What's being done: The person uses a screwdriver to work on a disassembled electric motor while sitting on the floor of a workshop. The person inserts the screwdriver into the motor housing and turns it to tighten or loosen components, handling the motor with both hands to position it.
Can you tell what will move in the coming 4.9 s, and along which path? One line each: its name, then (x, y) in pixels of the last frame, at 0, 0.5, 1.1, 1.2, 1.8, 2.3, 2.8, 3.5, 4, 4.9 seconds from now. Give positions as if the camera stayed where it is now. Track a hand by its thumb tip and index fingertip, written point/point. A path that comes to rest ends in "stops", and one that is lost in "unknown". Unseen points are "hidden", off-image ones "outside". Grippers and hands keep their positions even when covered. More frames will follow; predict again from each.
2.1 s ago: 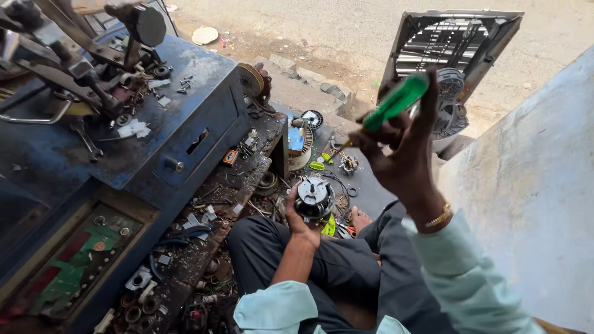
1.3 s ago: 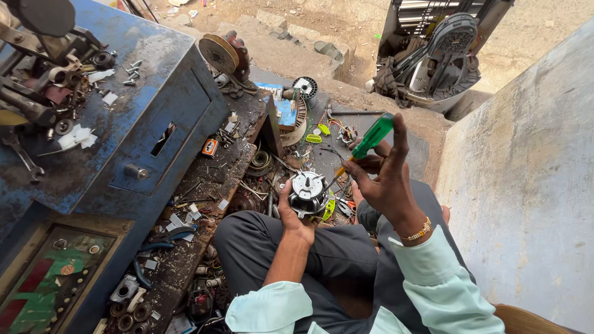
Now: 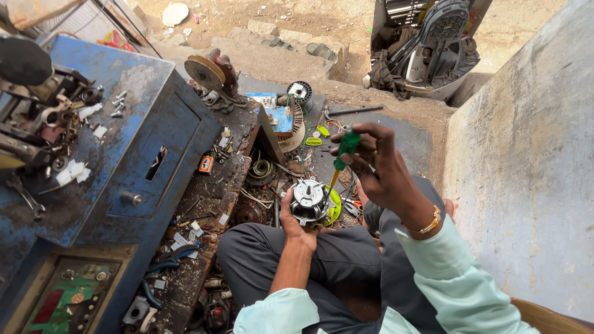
green-handled screwdriver: (340, 163) (340, 163) (343, 173) (349, 175) (346, 177) (345, 175) (353, 176) (342, 161) (352, 157) (353, 157)
right hand: (346, 159)/(356, 129) (346, 163)/(347, 127) (341, 167)/(347, 139) (340, 167)/(356, 139) (346, 166)/(360, 143) (347, 165)/(357, 145) (345, 161)/(358, 135) (334, 176)/(345, 146) (340, 165)/(352, 140) (342, 160)/(351, 131)

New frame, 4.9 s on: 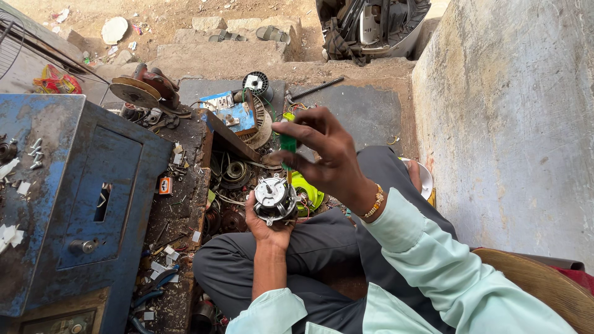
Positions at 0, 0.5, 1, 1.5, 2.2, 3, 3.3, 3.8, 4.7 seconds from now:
green-handled screwdriver: (288, 148) (284, 164) (286, 149) (280, 167) (272, 164) (241, 230) (240, 238) (200, 261) (197, 180)
silver electric motor: (275, 199) (275, 199) (275, 199) (273, 193) (275, 188) (263, 224) (256, 240) (235, 258) (221, 241)
left hand: (249, 192)/(269, 182) (250, 194)/(269, 182) (250, 193)/(271, 182) (249, 188)/(268, 177) (253, 185)/(272, 176) (223, 198)/(243, 184) (210, 212)/(230, 196) (175, 248)/(198, 224) (178, 252)/(192, 229)
right hand: (279, 154)/(278, 123) (280, 158)/(278, 126) (282, 159)/(279, 127) (276, 160)/(271, 134) (265, 160)/(272, 133) (251, 208)/(227, 196) (232, 231)/(224, 200) (211, 256)/(183, 237) (189, 205)/(188, 195)

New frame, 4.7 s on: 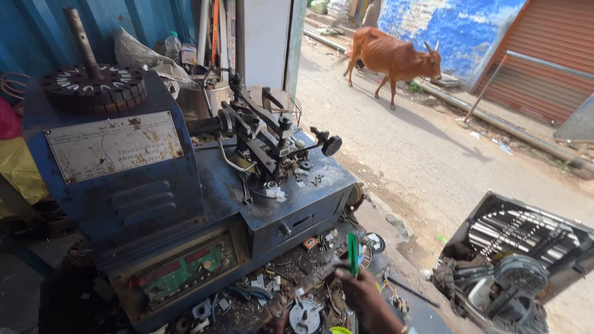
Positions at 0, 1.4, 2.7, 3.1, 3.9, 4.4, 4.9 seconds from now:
green-handled screwdriver: (354, 263) (353, 274) (340, 274) (321, 289) (346, 276) (338, 277) (376, 273)
silver electric motor: (305, 316) (284, 304) (311, 291) (288, 291) (308, 275) (312, 273) (346, 268)
left hand: (277, 292)/(294, 287) (259, 300)/(276, 287) (286, 281)/(312, 277) (266, 286)/(288, 277) (292, 267)/(298, 269) (301, 266)/(293, 278) (335, 269)/(331, 266)
right hand: (339, 272)/(335, 266) (342, 276)/(336, 283) (333, 277)/(330, 286) (317, 288)/(327, 309) (333, 282)/(336, 285) (331, 282)/(330, 275) (367, 284)/(362, 271)

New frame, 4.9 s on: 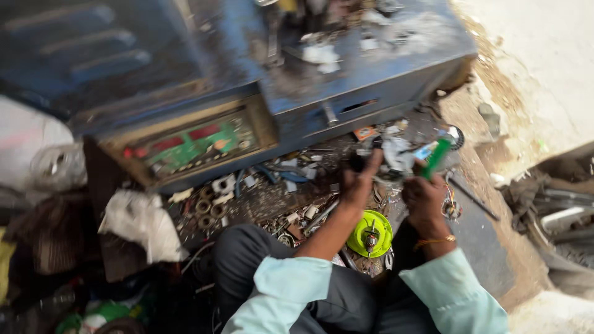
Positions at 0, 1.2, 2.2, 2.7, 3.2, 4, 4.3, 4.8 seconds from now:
green-handled screwdriver: (431, 167) (379, 157) (471, 97) (414, 140) (455, 90) (424, 103) (419, 103) (418, 104)
silver electric motor: (394, 156) (355, 145) (353, 143) (362, 140) (357, 140) (358, 138) stops
left hand: (377, 155)/(374, 147) (336, 140)/(337, 139) (368, 149)/(358, 123) (362, 142)/(356, 122) (368, 146)/(350, 120) (367, 146)/(366, 136) stops
right hand: (412, 176)/(413, 160) (354, 169)/(365, 143) (352, 161)/(368, 137) (417, 146)/(396, 136) (452, 100)/(443, 80) (426, 114)/(415, 90) (421, 114)/(410, 90) (420, 116)/(409, 93)

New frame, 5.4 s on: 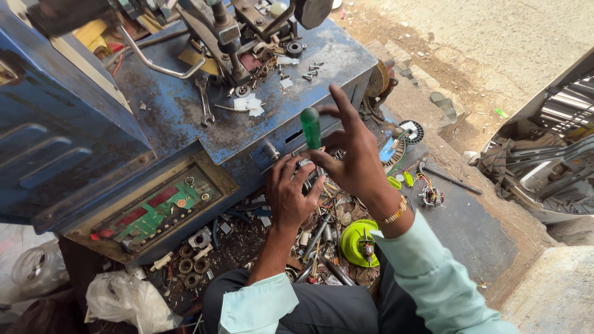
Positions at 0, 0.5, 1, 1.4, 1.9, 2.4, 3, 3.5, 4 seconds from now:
green-handled screwdriver: (314, 142) (315, 145) (309, 155) (301, 159) (309, 153) (308, 152) (322, 154) (318, 156) (326, 151)
left hand: (322, 178)/(313, 167) (318, 179)/(310, 169) (320, 192)/(304, 167) (320, 192)/(305, 168) (313, 183)/(306, 170) (316, 183)/(306, 171) (326, 183)/(319, 173) (318, 188)/(314, 183) (317, 186)/(314, 183)
right hand: (309, 152)/(327, 102) (302, 136)/(301, 114) (308, 131)/(312, 122) (294, 150)/(291, 147) (296, 124)/(288, 111) (290, 123)/(285, 113) (306, 116)/(305, 100) (302, 131)/(306, 117) (312, 118)/(311, 106)

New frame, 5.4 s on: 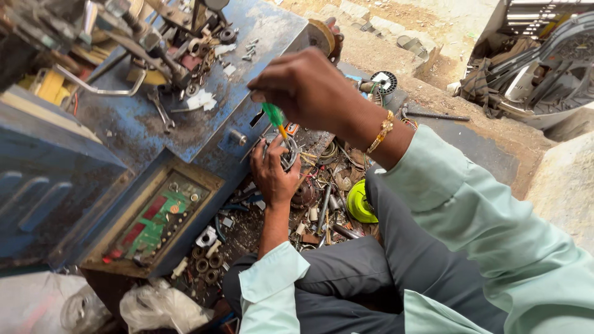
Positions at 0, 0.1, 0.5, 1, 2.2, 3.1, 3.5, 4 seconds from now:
right hand: (255, 97)/(256, 91) (254, 100)/(273, 85) (248, 98)/(248, 89) (248, 89)/(243, 83) (255, 91)/(268, 77) (260, 85)/(256, 75) (259, 89)/(247, 75) (260, 90)/(277, 81)

